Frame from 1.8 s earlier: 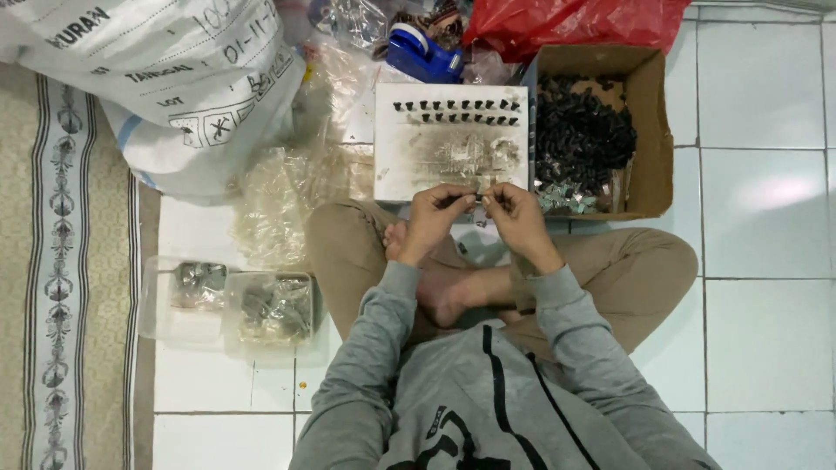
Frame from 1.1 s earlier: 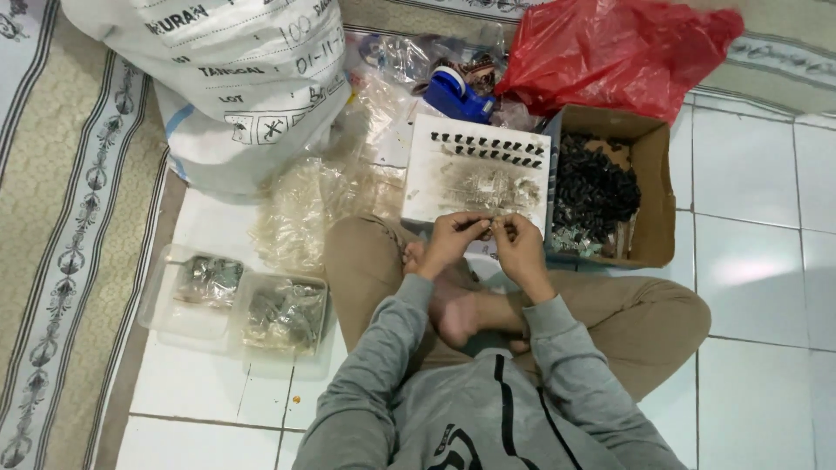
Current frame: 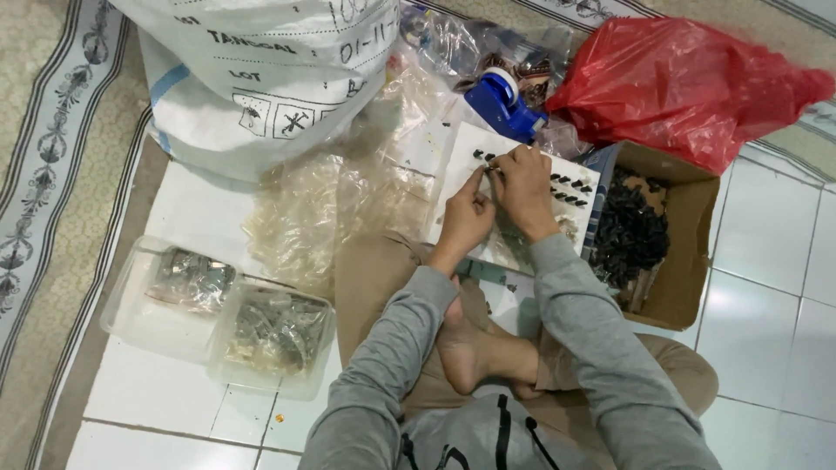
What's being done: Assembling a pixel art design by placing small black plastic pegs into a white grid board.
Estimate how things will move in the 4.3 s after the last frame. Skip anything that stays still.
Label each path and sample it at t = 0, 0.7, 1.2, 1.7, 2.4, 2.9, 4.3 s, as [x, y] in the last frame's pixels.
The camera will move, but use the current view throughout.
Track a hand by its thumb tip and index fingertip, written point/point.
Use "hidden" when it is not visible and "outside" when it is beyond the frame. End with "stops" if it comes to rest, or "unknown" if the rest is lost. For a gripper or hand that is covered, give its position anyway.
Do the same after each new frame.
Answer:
left hand: [486, 203]/[482, 169] [486, 203]/[482, 169] [497, 199]/[489, 205] [609, 250]/[609, 243] [623, 243]/[626, 239] [607, 232]/[607, 228] [630, 238]/[626, 235]
right hand: [495, 174]/[494, 167] [491, 177]/[493, 166] [538, 200]/[546, 189] [648, 276]/[649, 272] [641, 261]/[630, 255] [643, 257]/[635, 249] [645, 239]/[635, 246]

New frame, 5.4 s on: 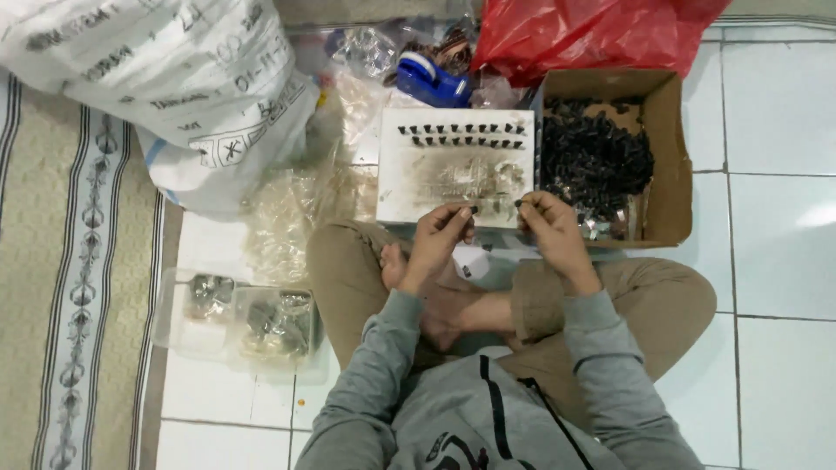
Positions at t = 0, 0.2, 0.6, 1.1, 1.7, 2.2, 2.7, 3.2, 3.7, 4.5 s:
small black plastic peg: [519, 204] [471, 215] [465, 221] [457, 218] [453, 218] [446, 209] [411, 148] [408, 132] [405, 132] [400, 135]
left hand: [467, 212]/[474, 209] [451, 218]/[457, 213] [451, 225]/[456, 219] [440, 223]/[446, 213] [439, 221]/[442, 209] [436, 212]/[437, 202] [387, 163]/[385, 147] [389, 160]/[385, 138] [391, 162]/[386, 139] [395, 163]/[391, 140]
right hand: [524, 206]/[519, 205] [477, 218]/[471, 218] [470, 224]/[465, 228] [459, 223]/[460, 218] [450, 223]/[450, 220] [439, 213]/[438, 211] [404, 153]/[406, 144] [404, 137]/[401, 130] [400, 139]/[397, 132] [399, 140]/[394, 129]

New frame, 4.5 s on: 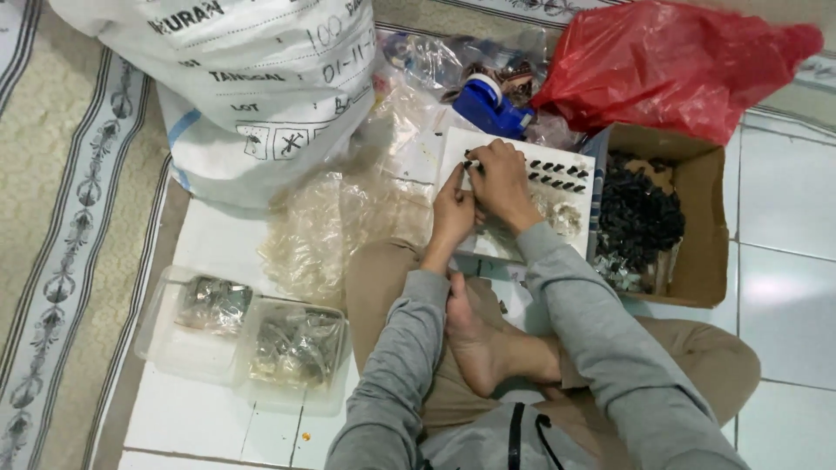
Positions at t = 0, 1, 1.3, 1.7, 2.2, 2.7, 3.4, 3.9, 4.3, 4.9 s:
small black plastic peg: hidden hidden hidden hidden hidden hidden [677, 229] [610, 235] stops
left hand: [465, 194]/[461, 169] [618, 235]/[614, 229] [645, 235]/[644, 225] [641, 229]/[648, 225] [646, 234]/[645, 225] [641, 233]/[634, 225] [647, 241]/[646, 235] [598, 237]/[600, 235] [601, 232]/[604, 229] [606, 239]/[609, 234]
right hand: [472, 171]/[471, 159] [655, 263]/[659, 260] [641, 251]/[636, 240] [655, 247]/[647, 249] [653, 223]/[640, 230] [650, 233]/[640, 240] [679, 234]/[669, 231] [624, 235]/[616, 235] [625, 234]/[618, 236] [614, 243]/[608, 244]

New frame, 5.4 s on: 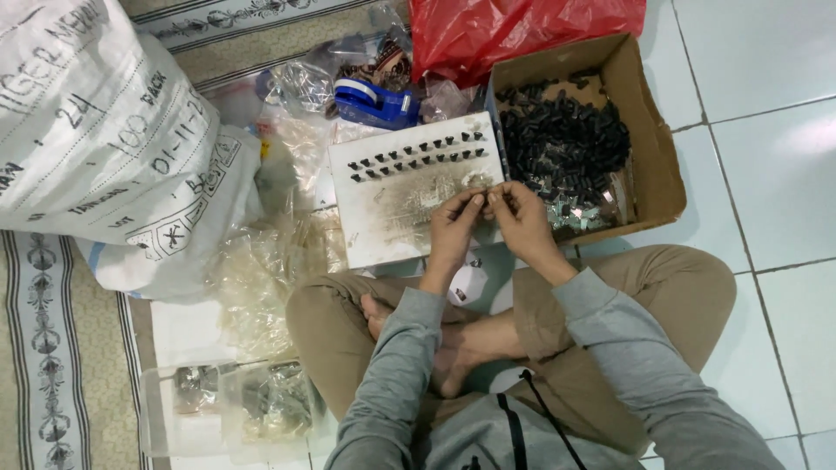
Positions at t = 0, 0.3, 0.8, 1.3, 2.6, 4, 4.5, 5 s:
small black plastic peg: [486, 193] [480, 183] [481, 160] [480, 162] [480, 159] [484, 161] [483, 160] [477, 157]
left hand: [478, 194]/[482, 186] [474, 187]/[477, 177] [481, 190]/[474, 167] [481, 190]/[473, 167] [459, 196]/[461, 191] [482, 183]/[474, 165] stops
right hand: [493, 194]/[489, 196] [486, 185]/[484, 182] [485, 165]/[485, 160] [488, 170]/[481, 159] [478, 162]/[491, 157] [489, 161]/[488, 158] stops

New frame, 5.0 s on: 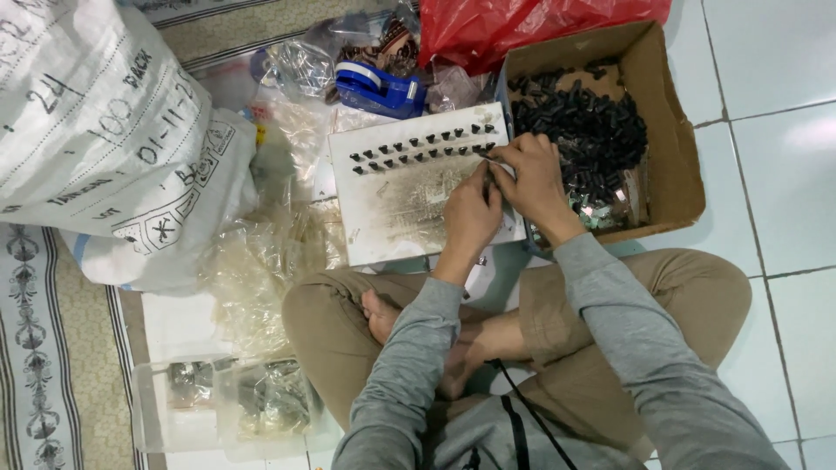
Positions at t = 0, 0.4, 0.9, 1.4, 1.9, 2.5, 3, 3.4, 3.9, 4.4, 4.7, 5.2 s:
left hand: [494, 185]/[486, 162] [489, 180]/[479, 161] [494, 179]/[487, 158] [492, 185]/[490, 163] [492, 183]/[486, 160] [512, 193]/[511, 187] [558, 157]/[558, 152] [558, 146]/[560, 145] [551, 149]/[544, 148] [553, 142]/[553, 138] [584, 133]/[572, 121] [480, 191]/[476, 181]
right hand: [494, 165]/[492, 159] [491, 165]/[495, 163] [495, 168]/[499, 168] [495, 169]/[507, 164] [492, 169]/[495, 155] [594, 164]/[599, 146] [598, 161]/[596, 150] [592, 148]/[587, 139] [581, 135]/[572, 144] [571, 143]/[567, 146] [585, 132]/[581, 130] [532, 177]/[531, 163]

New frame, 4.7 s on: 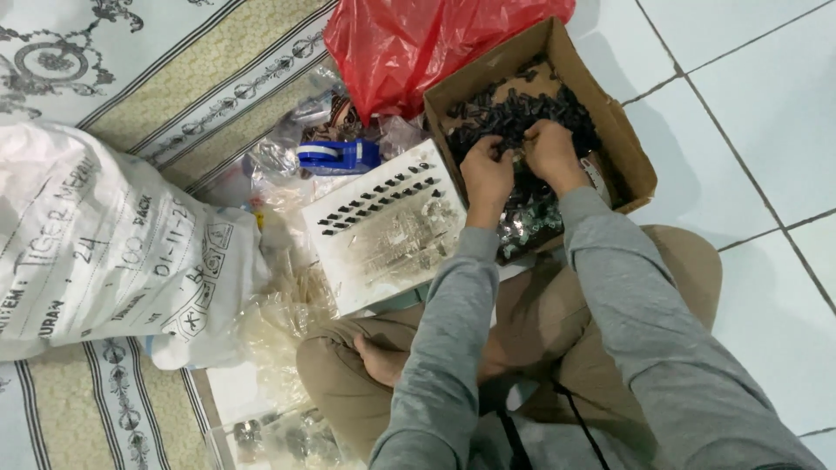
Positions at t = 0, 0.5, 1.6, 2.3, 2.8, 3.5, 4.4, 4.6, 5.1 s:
small black plastic peg: hidden [451, 204] [419, 239] [409, 228] [406, 207] [409, 203] [408, 202] [408, 202] [415, 202]
left hand: [509, 149]/[499, 140] [418, 232]/[417, 223] [422, 239]/[420, 232] [412, 231]/[412, 221] [421, 229]/[413, 207] [426, 228]/[416, 204] [422, 230]/[412, 205] [422, 229]/[411, 206] [443, 235]/[448, 222]
right hand: [531, 138]/[529, 137] [459, 208]/[455, 195] [428, 237]/[423, 233] [426, 227]/[420, 220] [422, 202]/[419, 199] [421, 201]/[419, 197] [417, 204]/[417, 196] [418, 204]/[418, 196] [482, 161]/[484, 148]

